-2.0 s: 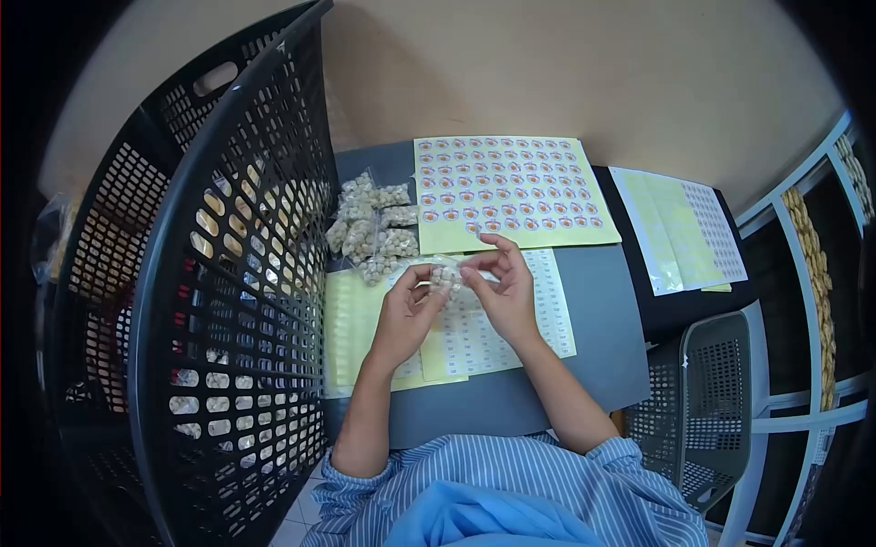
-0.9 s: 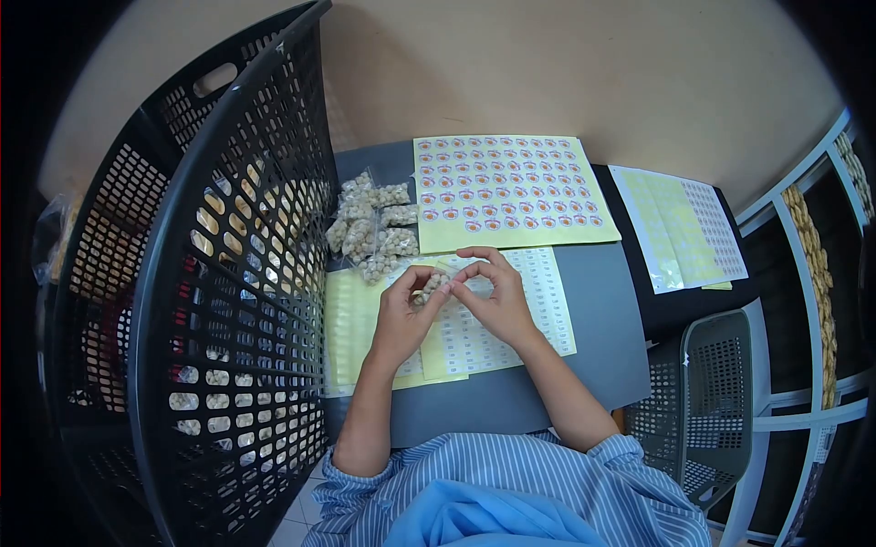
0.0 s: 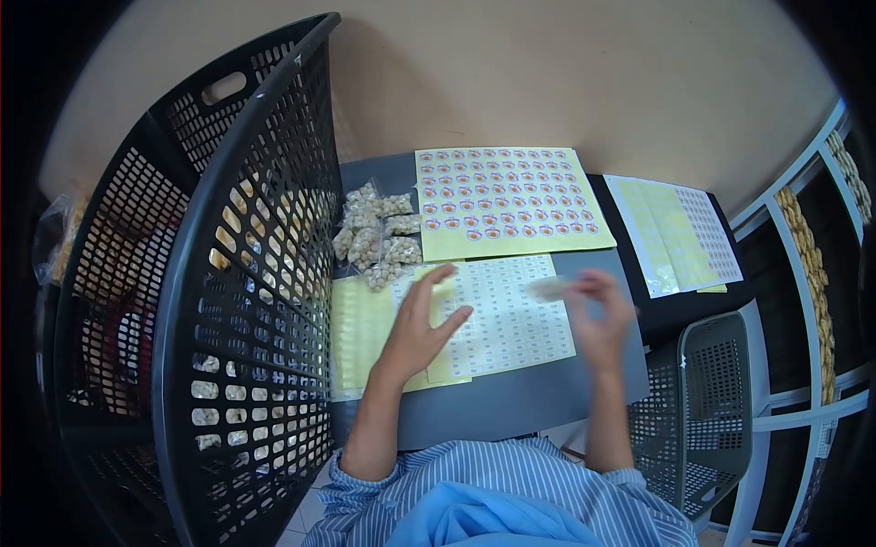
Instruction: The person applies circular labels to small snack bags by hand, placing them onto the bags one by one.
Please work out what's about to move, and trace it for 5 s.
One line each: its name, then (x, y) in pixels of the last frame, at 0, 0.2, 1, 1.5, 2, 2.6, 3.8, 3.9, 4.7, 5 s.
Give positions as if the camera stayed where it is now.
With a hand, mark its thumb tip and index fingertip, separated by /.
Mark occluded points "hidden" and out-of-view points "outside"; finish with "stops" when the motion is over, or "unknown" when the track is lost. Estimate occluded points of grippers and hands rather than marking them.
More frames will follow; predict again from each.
small clear snack bag: (550, 289) (722, 348) hidden hidden hidden hidden hidden hidden hidden hidden
small clear snack bag: (402, 250) (402, 250) (420, 279) (432, 284) (446, 293) (378, 345) (403, 340) (406, 340) (406, 288) (408, 288)
left hand: (460, 308)/(449, 278) (415, 286)/(394, 263) (414, 274)/(395, 250) (436, 287)/(411, 250) (436, 289)/(409, 247) (388, 298)/(384, 283) (425, 295)/(420, 275) (424, 292)/(419, 276) (425, 295)/(392, 252) (426, 294)/(394, 255)
right hand: (582, 294)/(591, 276) (725, 353)/(733, 351) (685, 309)/(689, 303) (451, 283)/(449, 278) (455, 287)/(457, 282) (475, 277)/(464, 260) (452, 303)/(448, 288) (450, 305)/(444, 288) (450, 305)/(448, 298) (451, 305)/(453, 299)

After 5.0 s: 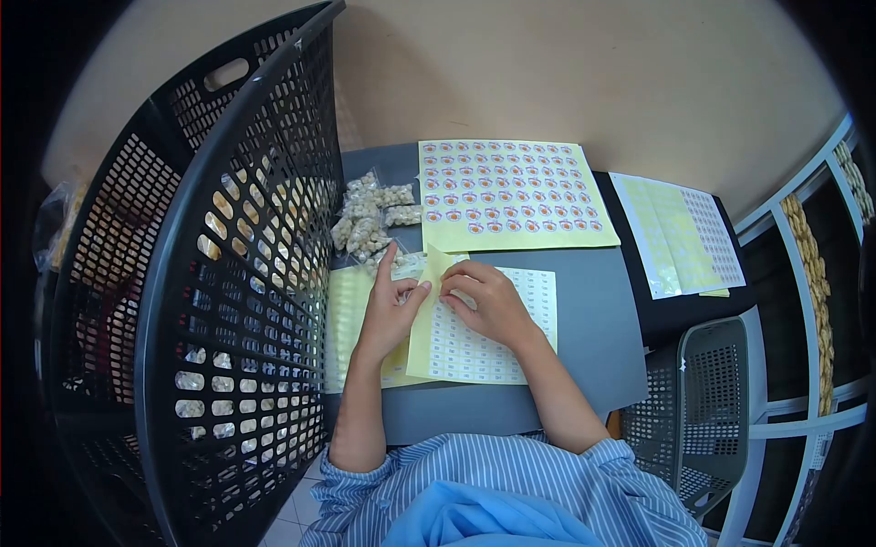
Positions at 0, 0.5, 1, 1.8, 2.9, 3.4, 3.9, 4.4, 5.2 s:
small clear snack bag: (407, 280) (394, 289) (423, 282) (438, 291) (438, 292) (708, 367) hidden hidden hidden
small clear snack bag: (383, 258) (383, 258) (383, 258) (383, 258) (383, 258) (383, 258) (383, 274) (399, 272) (437, 287)
left hand: (425, 287)/(393, 246) (395, 282)/(366, 240) (436, 286)/(397, 238) (449, 303)/(423, 241) (438, 290)/(417, 241) (385, 286)/(372, 263) (393, 282)/(381, 262) (385, 259)/(404, 249) (440, 281)/(438, 273)
right hand: (449, 299)/(451, 292) (456, 282)/(459, 276) (452, 283)/(452, 250) (450, 291)/(461, 244) (448, 291)/(454, 248) (708, 364)/(717, 365) (696, 373)/(706, 370) (458, 263)/(464, 240) (450, 282)/(452, 277)

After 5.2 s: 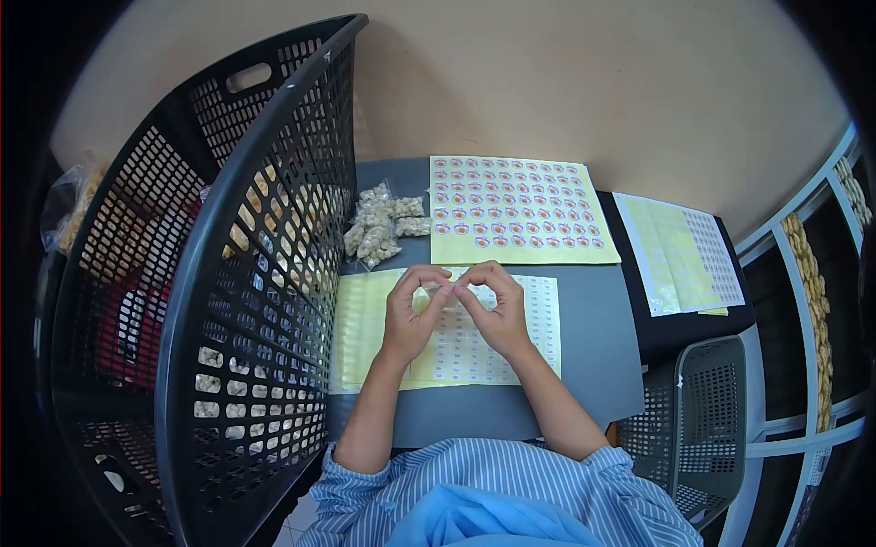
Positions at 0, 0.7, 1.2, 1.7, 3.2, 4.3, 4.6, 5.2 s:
small clear snack bag: (446, 291) (446, 294) (446, 293) (393, 295) (406, 295) (402, 293) (424, 284) (435, 290)
left hand: (447, 289)/(445, 281) (437, 286)/(440, 283) (438, 290)/(440, 290) (382, 266)/(396, 295) (431, 305)/(418, 282) (399, 293)/(393, 273) (432, 295)/(422, 269) (444, 301)/(440, 286)
right hand: (456, 290)/(459, 285) (459, 285)/(464, 283) (457, 290)/(459, 285) (461, 293)/(457, 260) (452, 310)/(444, 298) (460, 288)/(460, 281) (461, 288)/(455, 268) (455, 291)/(471, 248)

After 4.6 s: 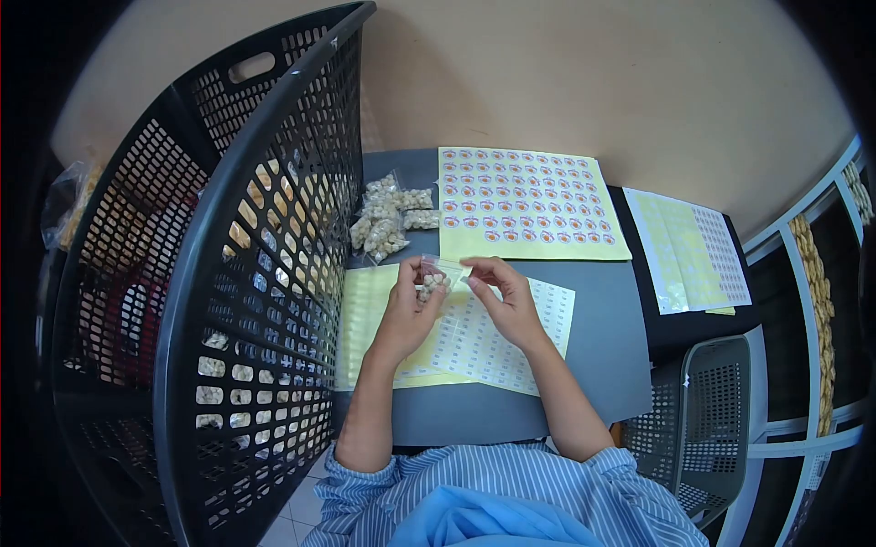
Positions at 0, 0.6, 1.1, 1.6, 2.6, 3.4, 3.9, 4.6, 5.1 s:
small clear snack bag: (434, 280) (446, 288) (449, 292) (442, 296) hidden hidden hidden hidden hidden
small clear snack bag: (422, 219) (422, 219) (422, 219) (422, 219) (422, 219) (421, 219) (450, 272) (455, 288) (461, 290)
left hand: (442, 291)/(431, 264) (454, 298)/(450, 281) (456, 297)/(452, 286) (453, 292)/(456, 287) (400, 276)/(383, 260) (388, 275)/(379, 262) (431, 270)/(433, 265) (460, 288)/(457, 282) (448, 286)/(447, 279)
right hand: (471, 284)/(465, 263) (465, 287)/(482, 243) (463, 288)/(480, 247) (461, 293)/(473, 254) (687, 416)/(687, 417) (425, 232)/(419, 213) (460, 287)/(454, 271) (465, 292)/(467, 285) (472, 292)/(472, 288)

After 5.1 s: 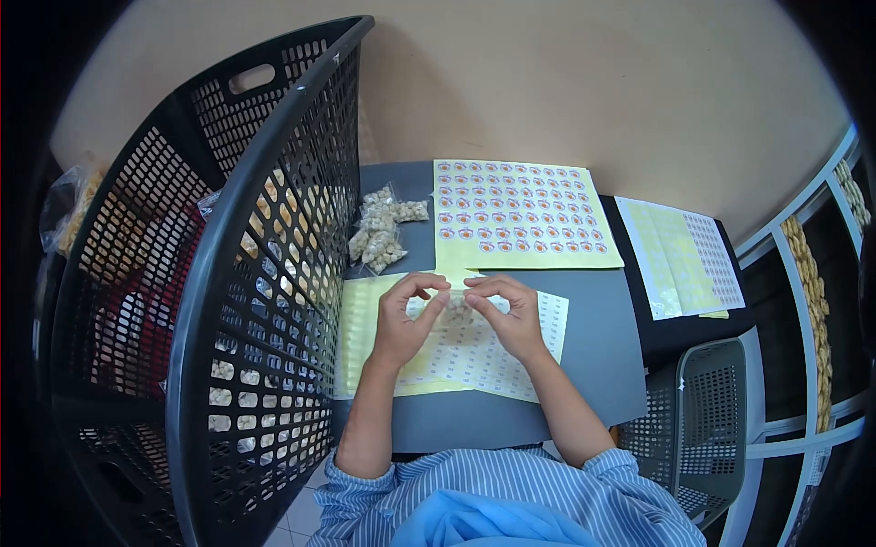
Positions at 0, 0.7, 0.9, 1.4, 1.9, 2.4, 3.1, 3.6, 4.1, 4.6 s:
small clear snack bag: (457, 299) (396, 304) (402, 310) (416, 324) (416, 307) (424, 306) (440, 292) (441, 302) stops
left hand: (445, 296)/(444, 289) (390, 280)/(394, 301) (404, 290)/(408, 309) (434, 305)/(435, 308) (442, 326)/(436, 287) (444, 326)/(439, 281) (441, 302)/(433, 285) (452, 309)/(444, 298) stops
right hand: (468, 300)/(468, 297) (481, 290)/(472, 274) (478, 296)/(467, 281) (467, 315)/(455, 294) (462, 317)/(452, 302) (463, 315)/(464, 308) (479, 289)/(477, 277) (463, 304)/(472, 263) stops

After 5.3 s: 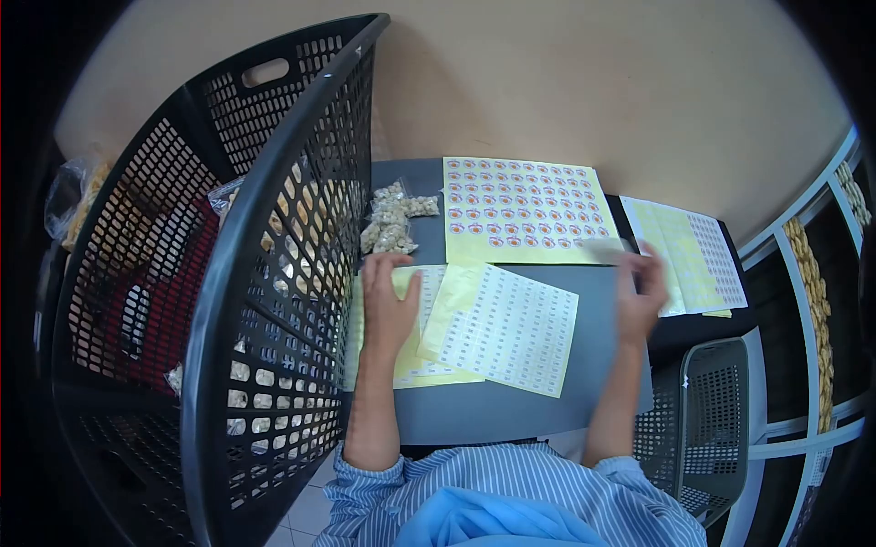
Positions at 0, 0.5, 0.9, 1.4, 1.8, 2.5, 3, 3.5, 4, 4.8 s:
small clear snack bag: (394, 241) (394, 241) (405, 253) (458, 283) (468, 291) (470, 286) (440, 288) (417, 318) (424, 303) (428, 306)
left hand: (416, 277)/(407, 263) (406, 288)/(394, 269) (409, 279)/(399, 258) (452, 281)/(433, 243) (462, 290)/(443, 251) (454, 285)/(427, 240) (429, 272)/(443, 273) (424, 275)/(436, 292) (452, 330)/(433, 310) (451, 325)/(437, 307)
right hand: (624, 261)/(632, 247) (688, 416)/(690, 414) (698, 327)/(706, 319) (465, 292)/(465, 271) (473, 285)/(472, 276) (481, 282)/(481, 280) (469, 280)/(462, 264) (479, 291)/(468, 270) (477, 308)/(462, 294) (472, 312)/(467, 302)

